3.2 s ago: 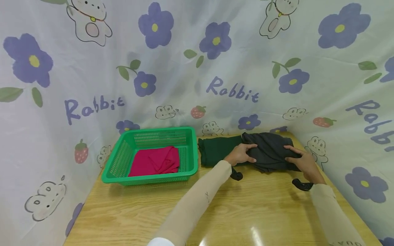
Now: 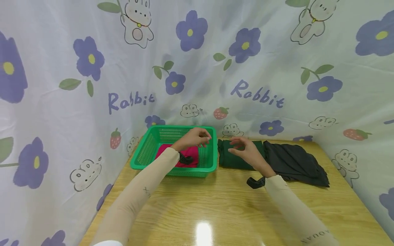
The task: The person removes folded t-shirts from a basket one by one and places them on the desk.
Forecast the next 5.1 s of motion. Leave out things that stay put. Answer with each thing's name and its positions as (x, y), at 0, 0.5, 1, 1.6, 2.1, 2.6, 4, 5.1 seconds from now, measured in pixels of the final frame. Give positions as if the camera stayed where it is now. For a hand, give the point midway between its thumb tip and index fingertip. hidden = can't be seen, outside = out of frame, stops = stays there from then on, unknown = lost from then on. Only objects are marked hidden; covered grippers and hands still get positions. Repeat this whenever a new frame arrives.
left hand: (204, 140) (188, 139) (173, 139) (161, 142) (160, 147) (159, 149) (164, 150) (165, 149)
right hand: (223, 145) (207, 146) (191, 149) (180, 153) (179, 155) (181, 153) (179, 154) (185, 151)

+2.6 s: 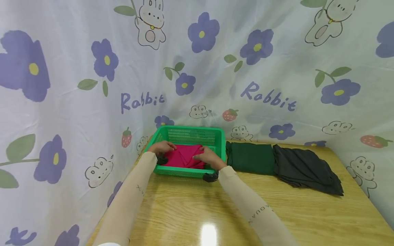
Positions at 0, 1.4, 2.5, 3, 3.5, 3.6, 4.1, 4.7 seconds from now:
folded pink t-shirt: (184, 156) (184, 158) (189, 163) (199, 156) (210, 167) (213, 170) (226, 170) (249, 166)
left hand: (168, 149) (173, 150) (174, 149) (180, 145) (186, 148) (187, 148) (198, 150) (213, 151)
right hand: (190, 154) (187, 155) (193, 152) (202, 148) (210, 151) (212, 151) (224, 152) (238, 152)

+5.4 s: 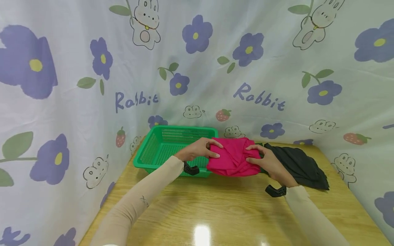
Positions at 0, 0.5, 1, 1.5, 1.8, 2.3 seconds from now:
folded pink t-shirt: (234, 156) (244, 162) (252, 169) (259, 179) (260, 182) hidden
left hand: (215, 153) (225, 159) (234, 166) (241, 177) (241, 181) unknown
right hand: (241, 155) (250, 161) (259, 168) (264, 177) (264, 181) unknown

